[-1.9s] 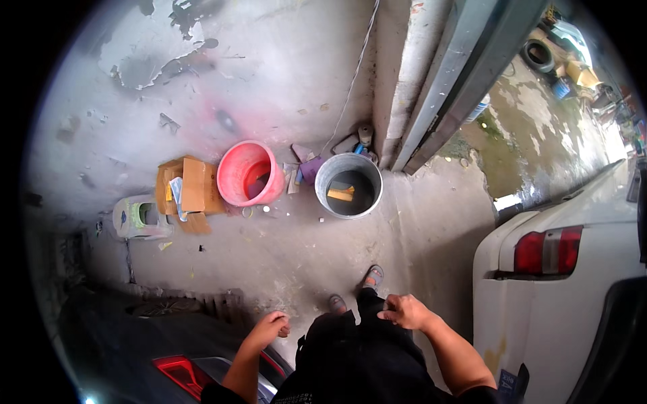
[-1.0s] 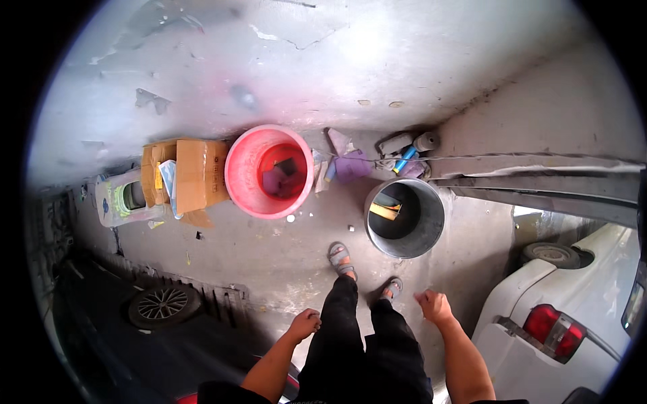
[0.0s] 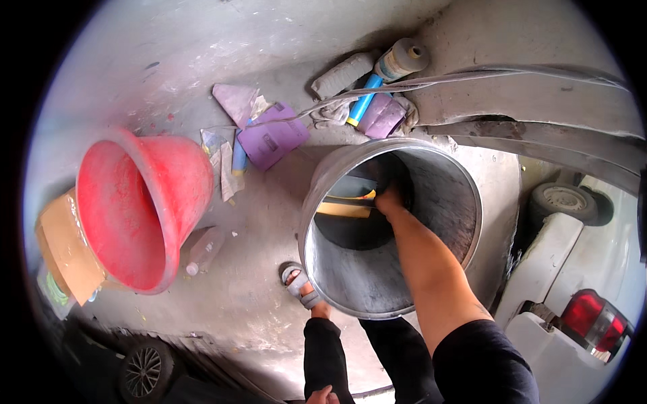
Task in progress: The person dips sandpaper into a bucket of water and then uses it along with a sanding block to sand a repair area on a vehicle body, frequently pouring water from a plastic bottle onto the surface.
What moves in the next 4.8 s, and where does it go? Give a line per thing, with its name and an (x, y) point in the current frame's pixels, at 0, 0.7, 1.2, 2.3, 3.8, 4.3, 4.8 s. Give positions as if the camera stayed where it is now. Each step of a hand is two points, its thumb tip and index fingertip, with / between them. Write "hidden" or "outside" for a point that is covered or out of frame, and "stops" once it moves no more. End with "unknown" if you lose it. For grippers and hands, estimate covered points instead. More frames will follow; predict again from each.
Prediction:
purple sandpaper sheet: hidden hidden hidden hidden (380, 272) (363, 298) (314, 269)
dark grey sandpaper sheet: hidden hidden hidden hidden (364, 223) (349, 239) (384, 228)
yellow-tan sandpaper piece: (345, 208) (316, 201) (375, 189) stops
left hand: (334, 394)/(330, 386) (314, 395)/(312, 387) (323, 392)/(323, 387) (326, 394)/(327, 386) (335, 357)/(331, 346) (366, 290)/(360, 288) (310, 303)/(305, 295)
right hand: (375, 192)/(389, 179) (329, 207)/(327, 202) (340, 201)/(345, 195) (326, 207)/(333, 200) (394, 198)/(362, 204) (396, 219)/(376, 222) (424, 221)/(422, 217)

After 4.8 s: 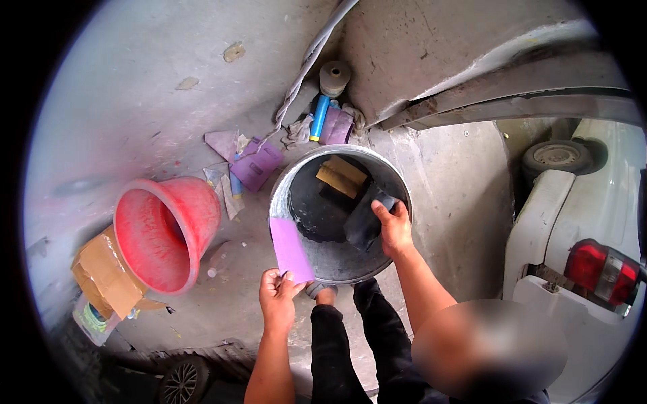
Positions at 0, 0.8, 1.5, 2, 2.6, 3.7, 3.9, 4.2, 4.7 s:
purple sandpaper sheet: (290, 249) (289, 267) (272, 324) (291, 292) (368, 266) (422, 289) (418, 290) (401, 222) (360, 209)
dark grey sandpaper sheet: (368, 217) (375, 224) (293, 217) (270, 203) (270, 203) hidden hidden hidden hidden
clear plastic bottle: (220, 258) (220, 258) hidden hidden (236, 269) (377, 282) (377, 267) (376, 249) (304, 186)
white bottle cap: (211, 273) (211, 273) (211, 273) (211, 273) (226, 288) (437, 282) (434, 271) (426, 260) (378, 240)
left hand: (290, 274)/(287, 270) (279, 291)/(278, 283) (269, 349)/(266, 342) (261, 306)/(257, 300) (233, 291)/(223, 281) (378, 299)/(386, 262) (378, 281)/(395, 247) (357, 260)/(371, 225) (320, 198)/(297, 178)
right hand: (375, 202)/(378, 199) (381, 218)/(387, 201) (283, 243)/(294, 218) (300, 301)/(302, 274) (386, 273)/(388, 258) (431, 271)/(423, 285) (426, 260)/(428, 277) (404, 268)/(420, 256) (363, 252)/(374, 237)

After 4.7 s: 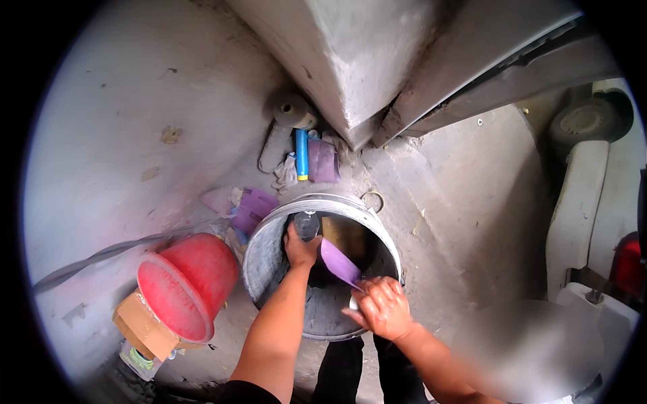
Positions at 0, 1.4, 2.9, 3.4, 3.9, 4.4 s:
purple sandpaper sheet: (340, 264) (348, 265) (339, 269) (344, 263) (425, 282) (419, 357)
clear plastic bottle: (306, 226) (321, 234) (309, 240) (325, 224) (337, 282) (396, 366)
white bottle cap: (354, 302) (357, 296) (351, 299) (355, 298) (443, 332) outside
left hand: (321, 239)/(294, 222) (330, 241)/(318, 236) (326, 238)/(326, 239) (338, 237)/(320, 222) (339, 298)/(329, 261) (375, 362)/(399, 333)
right hand: (348, 310)/(356, 294) (349, 306)/(362, 295) (345, 307)/(358, 299) (348, 303)/(359, 291) (414, 322)/(436, 305) (419, 402)/(440, 386)

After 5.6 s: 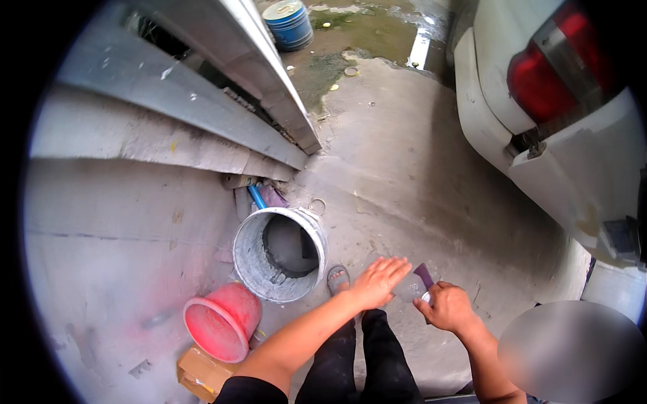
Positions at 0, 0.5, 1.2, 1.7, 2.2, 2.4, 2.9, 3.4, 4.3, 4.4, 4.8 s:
grey bucket: (280, 254) (280, 246) (297, 238) (335, 272) (437, 283) (467, 266) (556, 286) (584, 301) (567, 342) (570, 335) (561, 351)
purple sandpaper sheet: (424, 276) (452, 329) outside outside outside outside outside (508, 400) (532, 389) (537, 380) (537, 383)
clear plastic bottle: (408, 287) (439, 321) (411, 384) outside outside (463, 402) (503, 400) (517, 390) (536, 382) (542, 373) (538, 378)
white bottle cap: (426, 298) (418, 357) outside outside outside outside outside (509, 399) (532, 389) (533, 389) (538, 387)
left hand: (388, 293)/(403, 263) (331, 245)/(319, 236) (253, 264)/(249, 251) (354, 261)/(349, 249) (440, 280)/(435, 265) (451, 256)/(451, 243) (558, 275)/(555, 272) (592, 290)/(591, 287) (572, 342)/(570, 338) (570, 342)/(569, 338) (561, 360)/(560, 355)
right hand: (417, 302)/(433, 296) (438, 336)/(446, 342) outside outside outside outside outside (517, 395)/(505, 398) (539, 382)/(531, 385) stops

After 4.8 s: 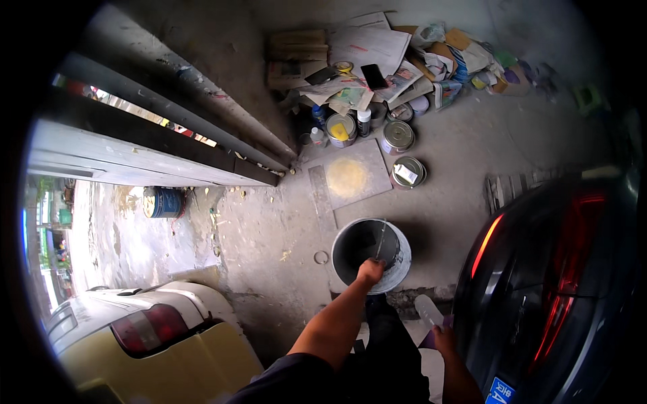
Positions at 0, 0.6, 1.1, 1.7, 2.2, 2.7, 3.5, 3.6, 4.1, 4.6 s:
purple sandpaper sheet: (433, 335) (422, 345) (398, 341) (394, 340) (402, 325) (361, 284) (371, 249) (377, 250) (386, 257) (338, 262)
clear plastic bottle: (429, 311) (420, 321) (403, 316) (394, 313) (385, 310) (345, 283) (316, 279) (324, 275) (336, 271) (330, 264)
white bottle cap: (437, 341) (430, 336) hidden hidden (398, 323) (354, 300) (314, 285) (324, 278) (335, 281) (326, 269)
left hand: (384, 262)/(378, 267) (311, 296)/(314, 289) (239, 307)/(242, 304) (230, 304)/(234, 302) (227, 304)/(231, 302) (267, 302)/(265, 283) (322, 286)/(310, 268) (328, 281)/(318, 265) (332, 281)/(328, 266) (334, 267)/(337, 261)
right hand: (435, 327)/(442, 329) (428, 341)/(437, 348) (401, 329)/(414, 333) (397, 327)/(410, 331) (386, 324)/(400, 328) (339, 304)/(360, 300) (379, 257)/(385, 241) (386, 253)/(395, 236) (395, 256)/(396, 252) (335, 288)/(333, 275)

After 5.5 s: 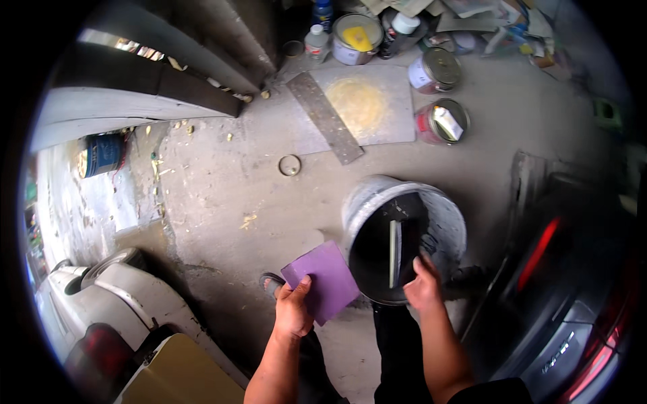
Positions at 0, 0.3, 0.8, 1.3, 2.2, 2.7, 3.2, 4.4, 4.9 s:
purple sandpaper sheet: (321, 281) (317, 284) (310, 296) (290, 291) (290, 296) (291, 295) (321, 315) (271, 388) outside
clear plastic bottle: (315, 240) (315, 240) (315, 240) (315, 240) (315, 240) (315, 240) (315, 240) (133, 336) hidden
white bottle cap: (312, 259) (312, 259) (312, 259) (312, 259) (312, 259) (312, 259) (312, 259) (174, 362) hidden
black and white sanding block: (400, 254) (348, 286) (373, 276) (319, 296) (313, 287) (311, 298) (325, 304) hidden hidden
left hand: (307, 277)/(316, 269) (317, 284)/(331, 274) (291, 286)/(307, 279) (291, 296)/(310, 279) (313, 303)/(318, 284) (310, 304)/(312, 289) (303, 312)/(318, 317) (131, 339)/(140, 323) unknown
right hand: (417, 260)/(410, 243) (370, 293)/(364, 269) (391, 283)/(362, 265) (312, 322)/(334, 281) (314, 318)/(331, 281) (324, 309)/(327, 286) (328, 327)/(332, 309) (259, 392)/(266, 365) outside

